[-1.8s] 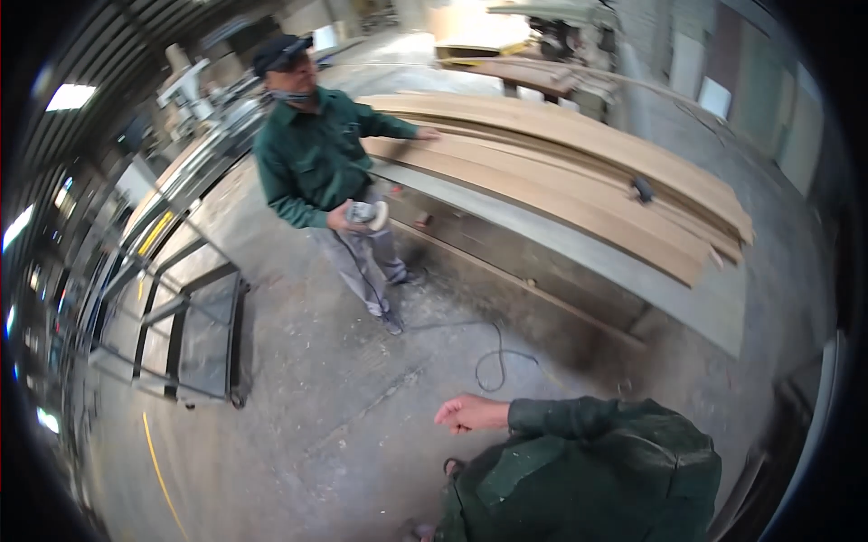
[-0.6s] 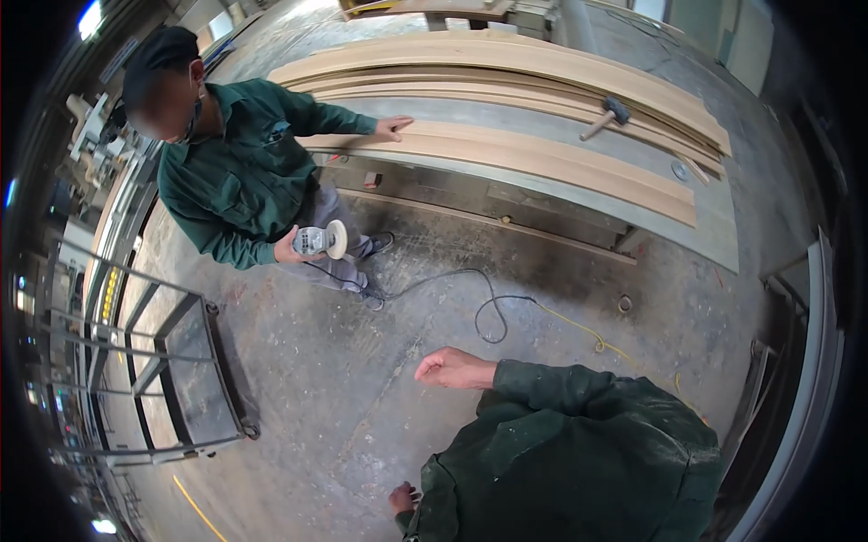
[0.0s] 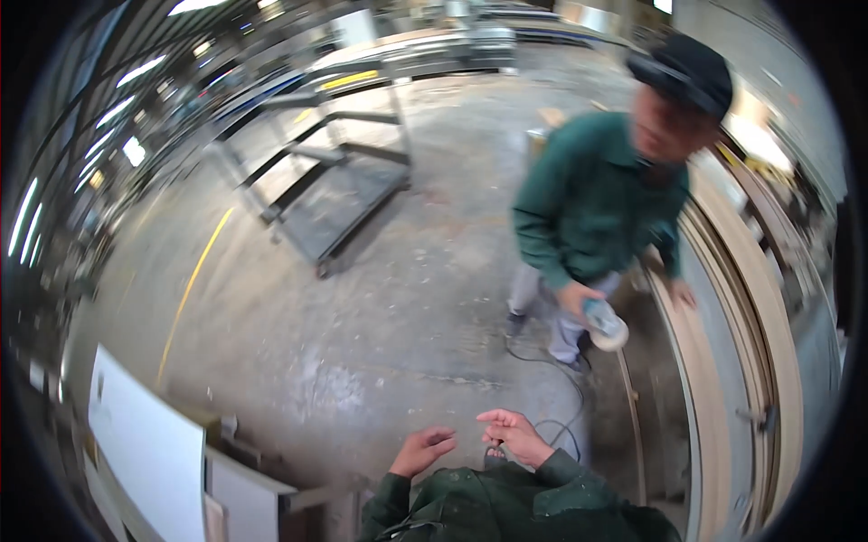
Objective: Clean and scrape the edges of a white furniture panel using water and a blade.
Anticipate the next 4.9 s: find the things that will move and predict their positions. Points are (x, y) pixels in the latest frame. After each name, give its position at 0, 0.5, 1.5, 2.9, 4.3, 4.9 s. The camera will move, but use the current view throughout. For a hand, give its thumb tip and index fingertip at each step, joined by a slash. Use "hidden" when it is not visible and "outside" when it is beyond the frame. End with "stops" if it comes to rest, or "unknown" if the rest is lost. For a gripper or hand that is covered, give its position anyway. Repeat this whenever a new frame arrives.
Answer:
left hand: (447, 443)/(446, 433) (435, 445)/(442, 432) (414, 442)/(414, 444) (249, 485)/(259, 486) (442, 435)/(447, 430) (434, 429)/(438, 423)
right hand: (486, 431)/(476, 422) (440, 432)/(432, 420) (413, 431)/(406, 428) (232, 427)/(233, 426) (406, 476)/(408, 476) (401, 466)/(401, 465)

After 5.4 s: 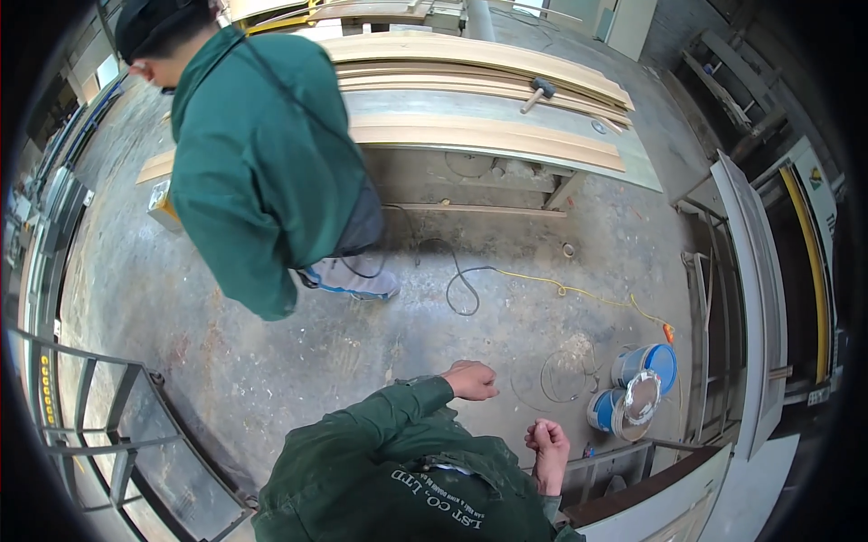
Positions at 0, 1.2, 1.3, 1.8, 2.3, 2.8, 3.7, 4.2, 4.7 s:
left hand: (495, 392)/(482, 389) (468, 381)/(460, 376) (470, 377)/(463, 371) (545, 480)/(543, 472) outside unknown
right hand: (542, 423)/(537, 424) (525, 429)/(524, 422) (524, 444)/(527, 435) outside outside outside unknown

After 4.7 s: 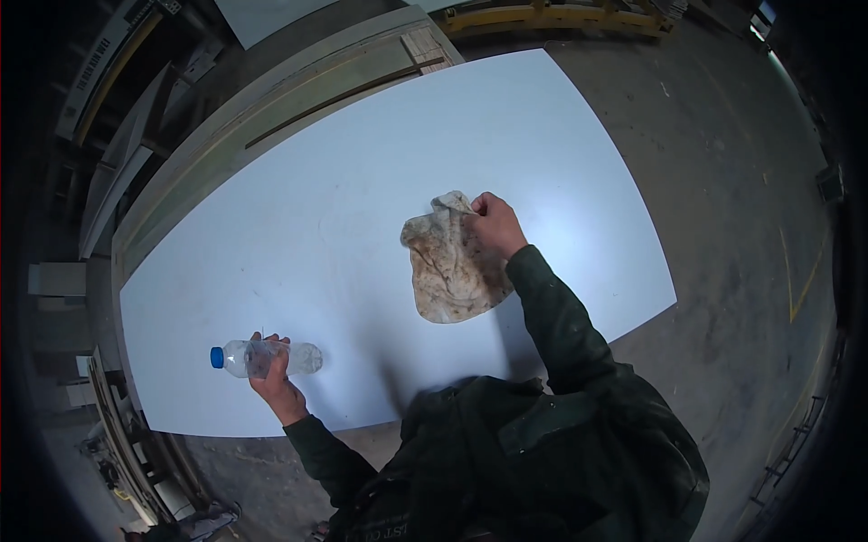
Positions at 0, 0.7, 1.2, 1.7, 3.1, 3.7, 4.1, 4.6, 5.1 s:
clear plastic water bottle with blue cap: (266, 358) (266, 350) (267, 351) (267, 348) (325, 307) (258, 244) (271, 229) (282, 216) (295, 217)
stained beige cloth rag: (454, 260) (536, 303) (534, 303) (527, 281) (431, 319) (471, 333) (453, 337) (455, 340) (487, 310)
left hand: (279, 351)/(255, 334) (287, 353)/(265, 316) (292, 355)/(269, 315) (296, 359)/(276, 314) (326, 321)/(331, 283) (276, 248)/(268, 217) (280, 228)/(276, 203) (292, 207)/(281, 198) (306, 210)/(295, 205)
right hand: (464, 219)/(472, 213) (577, 313)/(606, 293) (554, 286)/(565, 273) (505, 265)/(513, 245) (438, 301)/(421, 289) (502, 325)/(505, 308) (392, 343)/(406, 318) (388, 348)/(418, 323) (393, 328)/(418, 291)

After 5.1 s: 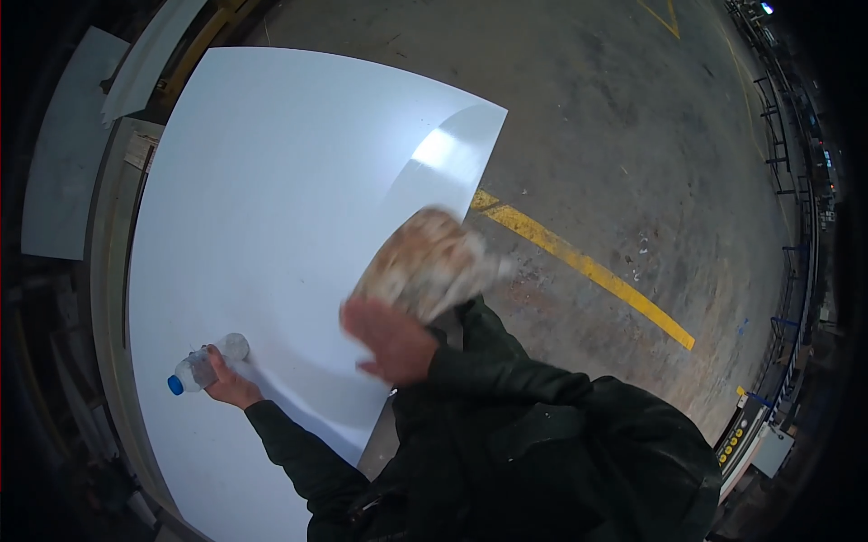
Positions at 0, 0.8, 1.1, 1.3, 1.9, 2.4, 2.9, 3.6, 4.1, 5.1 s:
clear plastic water bottle with blue cap: (208, 364) (213, 371) (212, 362) (212, 372) (216, 358) (209, 371) (205, 369) (201, 342) (202, 337) (213, 347)
stained beige cloth rag: (420, 268) (473, 144) (491, 120) (463, 223) (491, 130) (472, 210) (479, 181) (428, 274) (377, 401) (495, 146)
left hand: (209, 349)/(201, 351) (219, 354)/(215, 355) (221, 344)/(218, 344) (222, 356)/(217, 354) (227, 342)/(232, 340) (219, 354)/(220, 352) (215, 352)/(215, 349) (210, 332)/(202, 318) (214, 328)/(208, 309) (225, 337)/(228, 321)
right hand: (364, 365)/(349, 318) (415, 168)/(420, 129) (434, 104)/(443, 77) (404, 246)/(414, 198) (461, 135)/(496, 111) (437, 203)/(468, 173) (496, 120)/(510, 111) (459, 206)/(454, 206) (357, 387)/(381, 360) (458, 141)/(471, 105)

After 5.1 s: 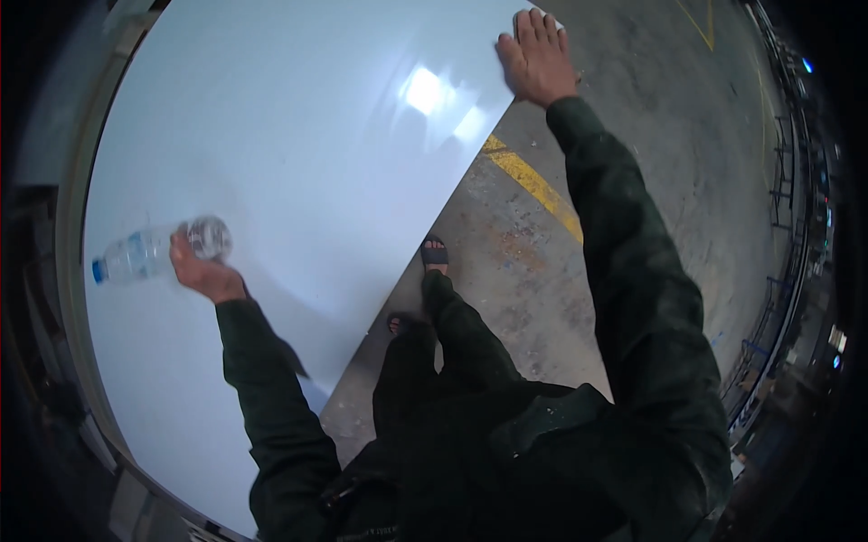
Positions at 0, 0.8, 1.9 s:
clear plastic water bottle with blue cap: (160, 252) (161, 249) (383, 391)
stained beige cloth rag: (542, 57) (457, 105) (371, 48)
left hand: (176, 239)/(183, 221) (184, 238)/(178, 239) (393, 373)/(373, 366)
right hand: (502, 41)/(524, 11) (477, 91)/(442, 76) (386, 88)/(362, 122)

